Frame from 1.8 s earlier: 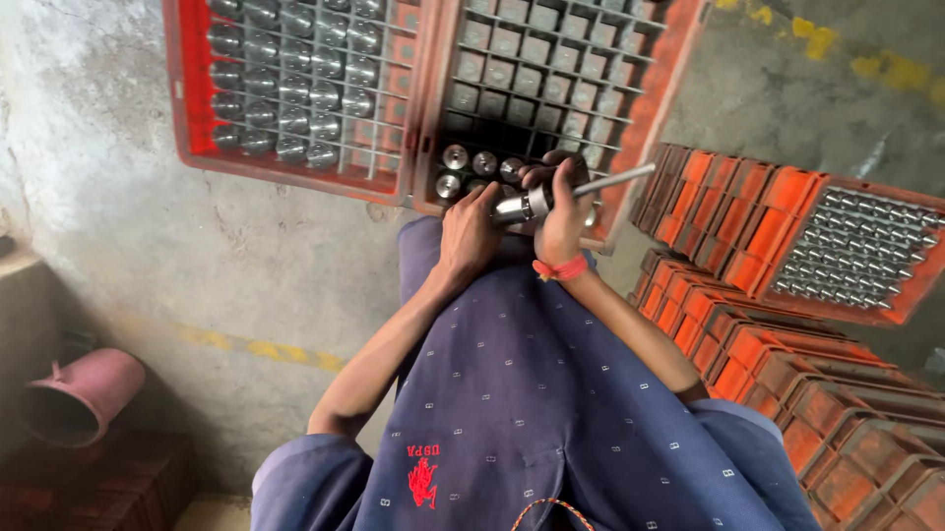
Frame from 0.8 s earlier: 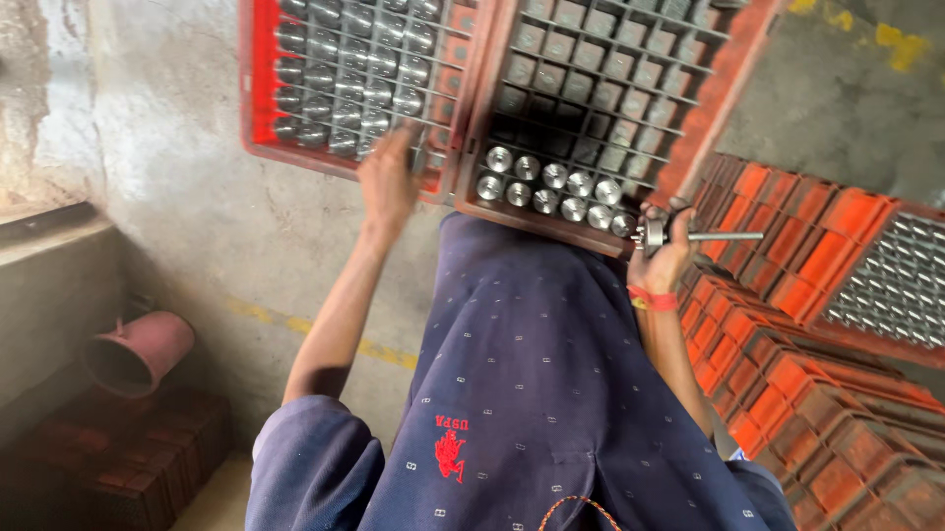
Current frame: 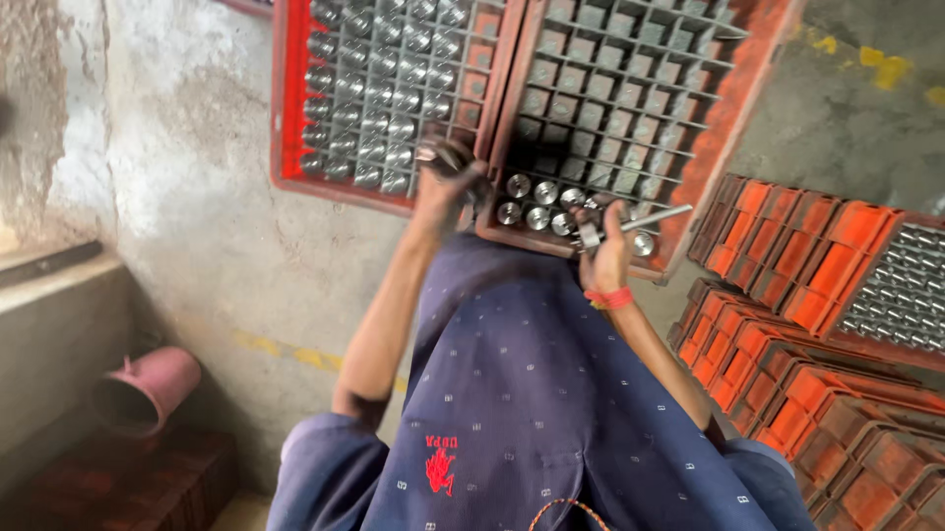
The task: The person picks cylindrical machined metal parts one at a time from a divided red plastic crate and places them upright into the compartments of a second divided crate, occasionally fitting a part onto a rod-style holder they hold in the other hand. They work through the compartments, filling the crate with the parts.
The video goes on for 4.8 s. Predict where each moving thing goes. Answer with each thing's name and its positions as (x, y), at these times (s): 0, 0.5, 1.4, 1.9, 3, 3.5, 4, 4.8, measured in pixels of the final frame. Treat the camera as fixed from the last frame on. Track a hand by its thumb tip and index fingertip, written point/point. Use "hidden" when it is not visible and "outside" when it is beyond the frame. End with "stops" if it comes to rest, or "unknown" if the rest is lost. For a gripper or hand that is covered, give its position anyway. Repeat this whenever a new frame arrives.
rod-handled metal holder: (614, 229) (637, 241) (709, 260) (655, 234) (645, 241) (619, 223) (668, 216) (649, 248)
cylindrical metal part: (447, 159) (587, 252) (657, 223) stops
cylindrical metal part: (440, 75) (440, 75) (440, 75) (431, 113) (599, 253) (577, 239) (526, 171) (532, 163)
cylindrical metal part: (446, 44) (446, 44) (446, 44) (446, 44) (446, 44) (446, 44) (446, 44) (441, 88)
left hand: (483, 164)/(465, 163) (584, 261)/(579, 239) (467, 158)/(457, 130) (449, 117)/(422, 94) (590, 266)/(584, 236) (581, 262)/(570, 227) (520, 194)/(538, 168) (461, 100)/(433, 73)
right hand: (618, 204)/(605, 202) (636, 208)/(614, 208) (721, 235)/(698, 229) (660, 208)/(641, 206) (643, 208)/(618, 210) (609, 196)/(584, 202) (683, 190)/(660, 184) (644, 223)/(614, 237)

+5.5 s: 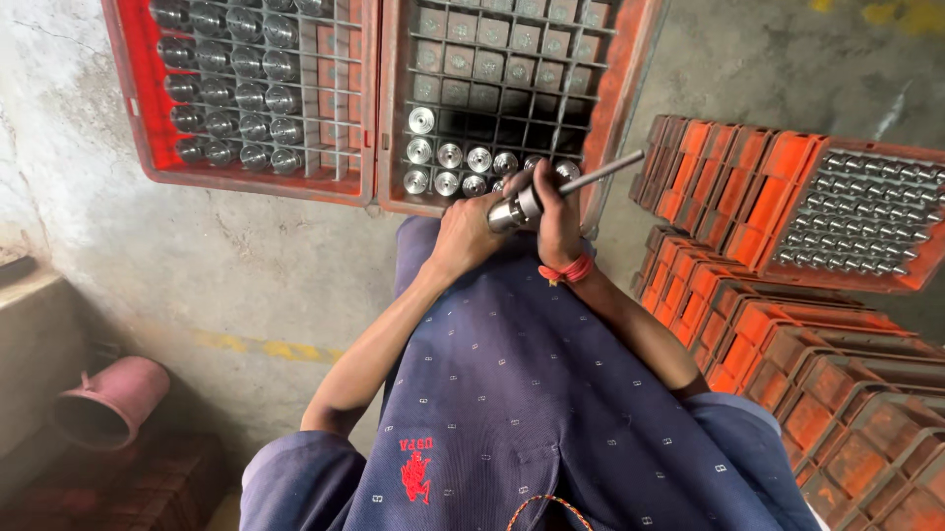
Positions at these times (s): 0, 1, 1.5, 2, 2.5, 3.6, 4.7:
rod-handled metal holder: (555, 193) (602, 183) (574, 177) (560, 189) (581, 223) (606, 207) (565, 208)
cylindrical metal part: (505, 215) (454, 123) stops
cylindrical metal part: (283, 99) (283, 99) (299, 101) (427, 168) (529, 240) (483, 127) (483, 127)
cylindrical metal part: (286, 130) (286, 130) (286, 130) (286, 130) (286, 130) (293, 131) (516, 220)
left hand: (509, 227)/(505, 207) (427, 155)/(432, 131) (336, 104)/(295, 85) (463, 187)/(456, 179) (525, 256)/(519, 238) (311, 151)/(276, 122) (517, 233)/(514, 213)
right hand: (545, 163)/(525, 183) (598, 153)/(580, 166) (568, 151)/(551, 166) (547, 162)/(529, 174) (563, 195)/(539, 221) (601, 179)/(581, 190) (552, 174)/(528, 198)

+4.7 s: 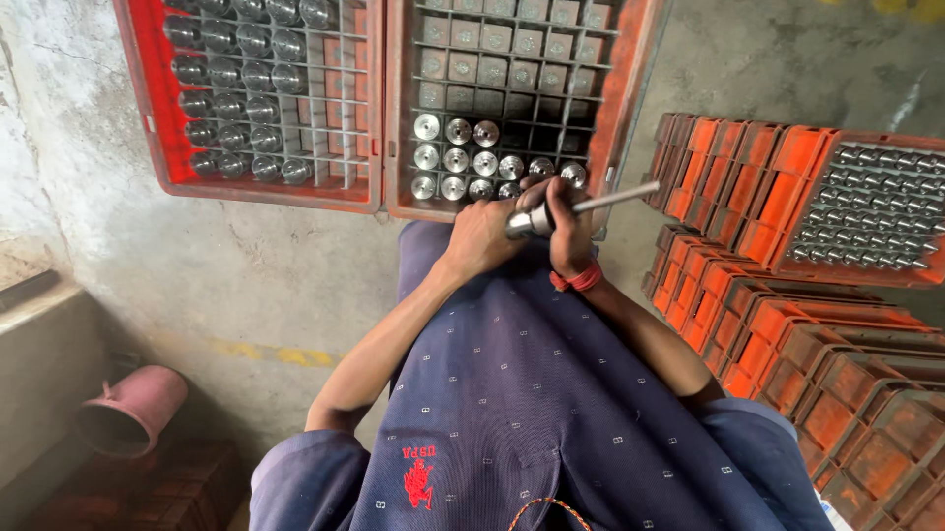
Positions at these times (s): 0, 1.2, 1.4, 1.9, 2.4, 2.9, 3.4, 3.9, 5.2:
rod-handled metal holder: (570, 209) (592, 194) (574, 191) (551, 186) (577, 208) (660, 194) (630, 206) (585, 184) (674, 192)
cylindrical metal part: (521, 223) (514, 135) stops
cylindrical metal part: (297, 171) (297, 171) (294, 169) (416, 161) (538, 227) (546, 141) stops
cylindrical metal part: (261, 109) (261, 109) (261, 109) (261, 109) (261, 109) (261, 109) (261, 109) (224, 138) (570, 145)
left hand: (523, 236)/(520, 217) (324, 174)/(295, 158) (325, 176)/(289, 158) (445, 170)/(439, 152) (539, 249)/(528, 231) (525, 168)/(541, 138) (314, 131)/(285, 101) (265, 143)/(230, 122) (542, 173)/(571, 141)
right hand: (556, 176)/(533, 201) (585, 170)/(584, 167) (565, 164)/(552, 171) (540, 160)/(519, 179) (558, 183)/(536, 208) (660, 165)/(640, 175) (626, 176)/(605, 186) (576, 156)/(559, 169) (676, 162)/(656, 167)

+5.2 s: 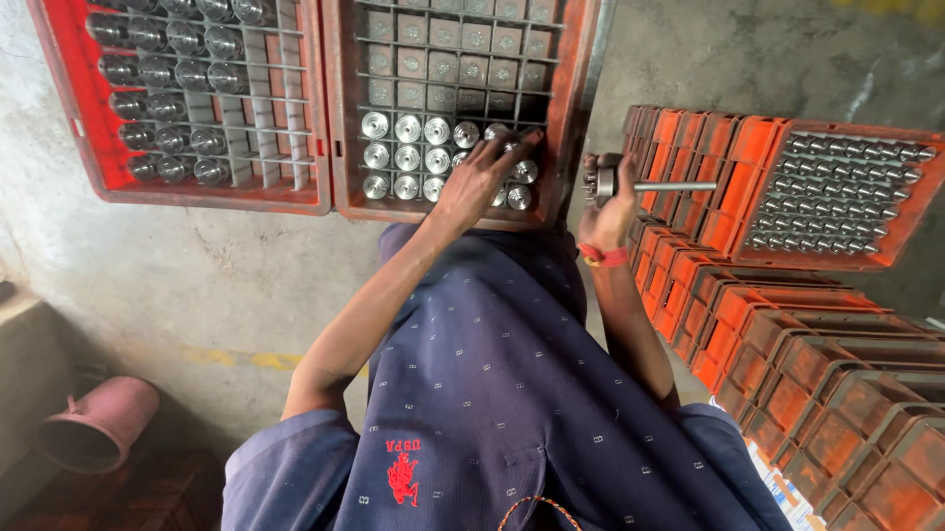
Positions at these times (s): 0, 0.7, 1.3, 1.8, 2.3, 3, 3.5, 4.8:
rod-handled metal holder: (632, 186) (564, 180) (500, 174) (517, 196) (566, 157) (557, 160) (512, 179) (623, 171)
cylindrical metal part: (208, 142) (220, 137) (371, 178) (478, 221) (364, 96) (370, 87) stops
cylindrical metal part: (211, 173) (211, 173) (211, 173) (211, 173) (211, 173) (211, 173) (196, 142) (423, 138)
left hand: (501, 171)/(528, 138) (252, 139)/(215, 120) (396, 180)/(386, 149) (491, 243)/(486, 221) (373, 115)/(363, 75) (260, 170)/(228, 160) (251, 134)/(218, 116) (436, 161)/(414, 117)
right hand: (633, 156)/(614, 162) (556, 153)/(545, 160) (485, 149)/(470, 165) (497, 173)/(480, 202) (554, 126)/(532, 150) (553, 126)/(526, 144) (508, 151)/(486, 173) (627, 141)/(608, 144)

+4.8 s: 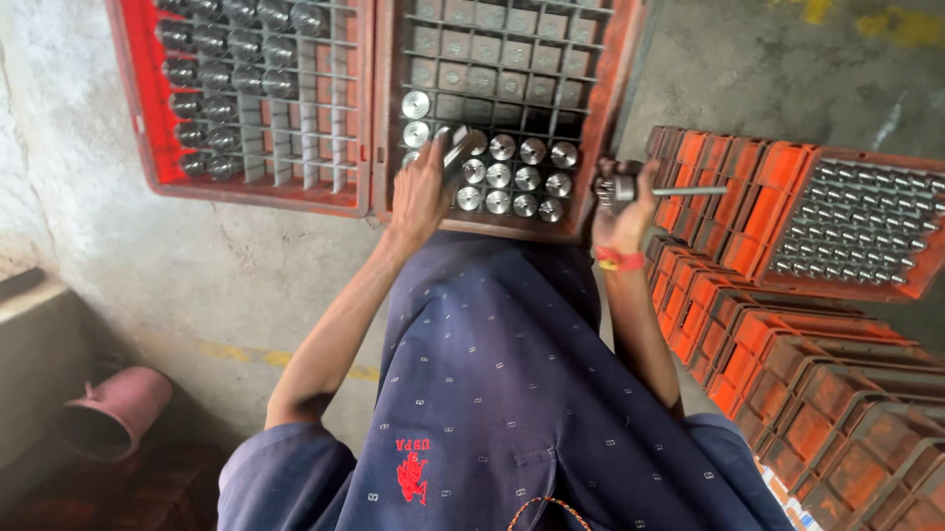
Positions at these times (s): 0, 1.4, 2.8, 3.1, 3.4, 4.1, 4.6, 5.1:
rod-handled metal holder: (650, 192) (559, 190) (633, 212) (627, 206) (609, 205) (561, 196) (574, 225) (706, 214)
cylindrical metal part: (456, 150) (460, 108) (446, 100) (448, 72) stops
cylindrical metal part: (223, 139) (377, 161) (510, 114) stops
cylindrical metal part: (223, 167) (223, 167) (223, 167) (223, 167) (241, 154) (307, 137) (533, 243) (563, 124)
left hand: (467, 173)/(449, 130) (400, 170)/(399, 149) (447, 129)/(459, 90) (407, 124)/(410, 104) (278, 165)/(246, 149) (372, 133)/(365, 147) (531, 253)/(532, 229) (538, 152)/(543, 122)
right hand: (655, 163)/(636, 165) (554, 166)/(537, 179) (636, 185)/(612, 199) (629, 178)/(608, 188) (609, 177)/(592, 188) (553, 167)/(541, 183) (557, 201)/(538, 227) (713, 188)/(682, 198)

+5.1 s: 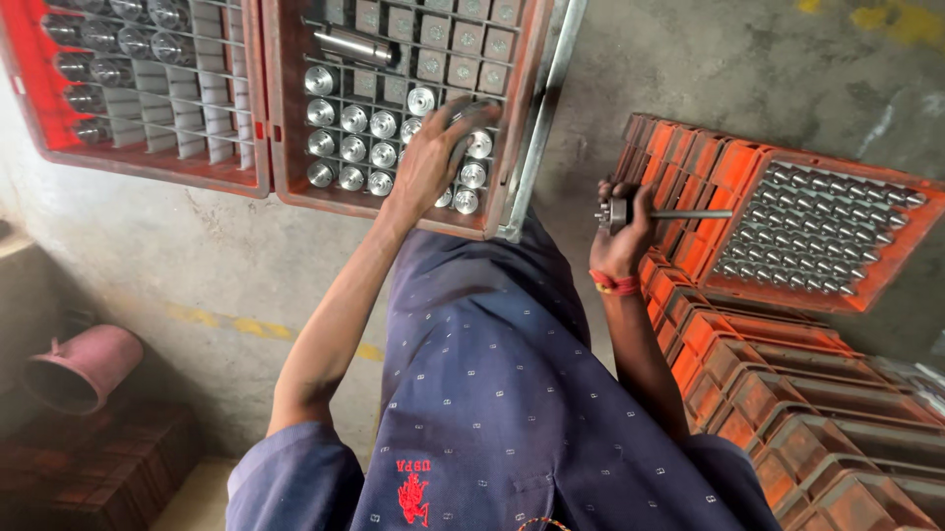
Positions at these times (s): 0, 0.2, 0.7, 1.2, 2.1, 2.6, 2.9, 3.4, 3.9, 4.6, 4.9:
rod-handled metal holder: (647, 214) (631, 226) (629, 215) (635, 211) (505, 203) (480, 178) (484, 203) (590, 186) (572, 214) (530, 193) (485, 176)
cylindrical metal part: (356, 46) (356, 46) (365, 44) (386, 54) stops
cylindrical metal part: (92, 131) (92, 131) (92, 131) (92, 131) (38, 147) (423, 185) (451, 208) (377, 76) (393, 77) stops
cylindrical metal part: (83, 99) (83, 99) (83, 99) (83, 99) (83, 99) (83, 99) (83, 99) (83, 99) (83, 99) (71, 130) (382, 182)
left hand: (471, 139)/(475, 106) (440, 107)/(439, 91) outside (254, 145)/(224, 126) (93, 158)/(48, 134) (433, 200)/(424, 173) (461, 220)/(459, 187) (380, 101)/(384, 65) (208, 116)/(201, 82) (128, 143)/(83, 115) (397, 195)/(389, 173)
right hand: (655, 187)/(625, 195) (639, 200)/(609, 209) (631, 186)/(605, 198) (638, 181)/(612, 189) (505, 175)/(483, 189) (479, 146)/(455, 171) (476, 168)/(453, 192) (598, 157)/(573, 162) (579, 186)/(556, 192) (527, 164)/(506, 177) (479, 149)/(457, 168)

